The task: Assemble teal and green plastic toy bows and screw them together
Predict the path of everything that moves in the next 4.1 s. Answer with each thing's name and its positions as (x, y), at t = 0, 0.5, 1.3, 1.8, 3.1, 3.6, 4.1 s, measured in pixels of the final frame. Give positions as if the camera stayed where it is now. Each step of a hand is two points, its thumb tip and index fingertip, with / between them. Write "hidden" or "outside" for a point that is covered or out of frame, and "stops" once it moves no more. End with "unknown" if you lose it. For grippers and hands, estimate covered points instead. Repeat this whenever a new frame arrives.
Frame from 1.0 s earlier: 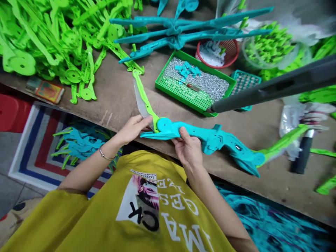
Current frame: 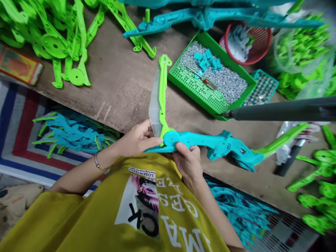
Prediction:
teal and green toy bow: (218, 145) (214, 142) (211, 139) (212, 140) (217, 137) (216, 131) (216, 126)
left hand: (164, 141)/(163, 131) (159, 147)/(158, 130) (162, 141)/(177, 124) (161, 139)/(177, 128) (153, 133)/(157, 114) (156, 135)/(153, 139) (152, 126)/(148, 125)
right hand: (175, 142)/(179, 143) (176, 143)/(179, 144) (170, 139)/(177, 142) (170, 139)/(174, 140) (176, 134)/(181, 138) (171, 125)/(172, 128) (231, 126)/(231, 126)

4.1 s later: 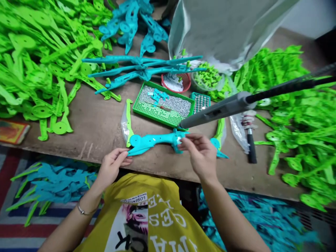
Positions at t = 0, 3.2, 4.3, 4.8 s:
teal and green toy bow: (175, 140) (168, 145) (164, 144) (162, 144)
grey electric screwdriver: (218, 111) (227, 105) (293, 139) (287, 174)
right hand: (181, 138)/(185, 138) (193, 106)/(197, 105) (242, 136)/(232, 140) (242, 160)/(249, 159)

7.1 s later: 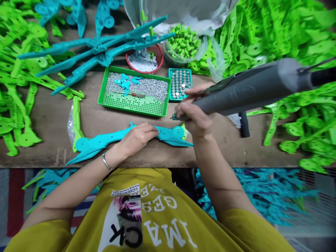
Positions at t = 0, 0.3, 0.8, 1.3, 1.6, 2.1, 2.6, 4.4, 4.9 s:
grey electric screwdriver: (244, 91) (241, 91) (223, 83) (191, 76) (188, 75) (209, 95) (193, 120) (184, 119) (199, 75)
left hand: (155, 134)/(159, 134) (156, 136)/(158, 135) (155, 138)/(160, 136) (159, 143)/(166, 134) (160, 147)/(165, 135) (161, 148)/(165, 135) (160, 149)/(166, 137) (166, 151)/(167, 140) (166, 152)/(169, 137)
right hand: (183, 104)/(189, 95) (181, 105)/(184, 96) (170, 96)/(175, 88) (158, 83)/(163, 88) (155, 83)/(160, 87) (159, 107)/(165, 100) (149, 129)/(156, 123) (145, 129)/(151, 123) (162, 83)/(171, 76)

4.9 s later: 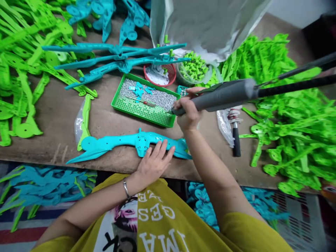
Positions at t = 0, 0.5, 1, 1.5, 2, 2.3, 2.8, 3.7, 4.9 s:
grey electric screwdriver: (218, 97) (207, 95) (214, 94) (267, 144) (266, 131) (265, 122) (217, 92) (196, 90) (166, 132)
left hand: (169, 162)/(174, 147) (170, 161)/(174, 147) (169, 161)/(174, 147) (169, 161)/(176, 147) (167, 160)/(175, 147) (160, 146)/(157, 128) (157, 142)/(152, 124) (148, 157)/(135, 133) (150, 157)/(136, 135)
right hand: (183, 98)/(190, 93) (178, 96)/(181, 99) (182, 95)/(185, 94) (213, 137)/(217, 136) unknown

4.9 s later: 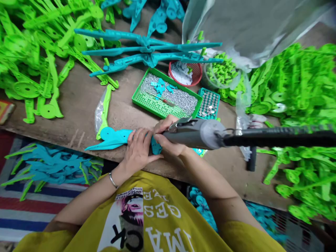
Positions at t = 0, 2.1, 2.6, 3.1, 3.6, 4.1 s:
teal and green toy bow: (154, 143) (158, 141) (162, 139) (169, 138) (163, 138) (162, 138)
grey electric screwdriver: (193, 134) hidden (213, 89) (217, 87) (210, 126) (201, 126)
left hand: (162, 156)/(153, 131) (162, 155)/(154, 129) (157, 150)/(147, 127) (149, 139)/(140, 127) stops

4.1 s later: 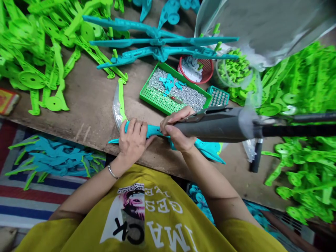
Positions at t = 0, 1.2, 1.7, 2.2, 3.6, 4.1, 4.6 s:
teal and green toy bow: (169, 136) (176, 135) (170, 136) (172, 135) (175, 135) (167, 136) (170, 135)
grey electric screwdriver: (215, 125) (226, 82) (199, 120) hidden (245, 95) (209, 103) (179, 110)
left hand: (155, 135)/(147, 123) (150, 138)/(139, 122) (148, 137)/(139, 123) (149, 138)/(139, 122) (136, 142)/(118, 124) (135, 143)/(117, 126) (135, 144)/(114, 124)
right hand: (164, 128)/(169, 122) (183, 86)/(188, 89) (151, 127)/(158, 116) unknown

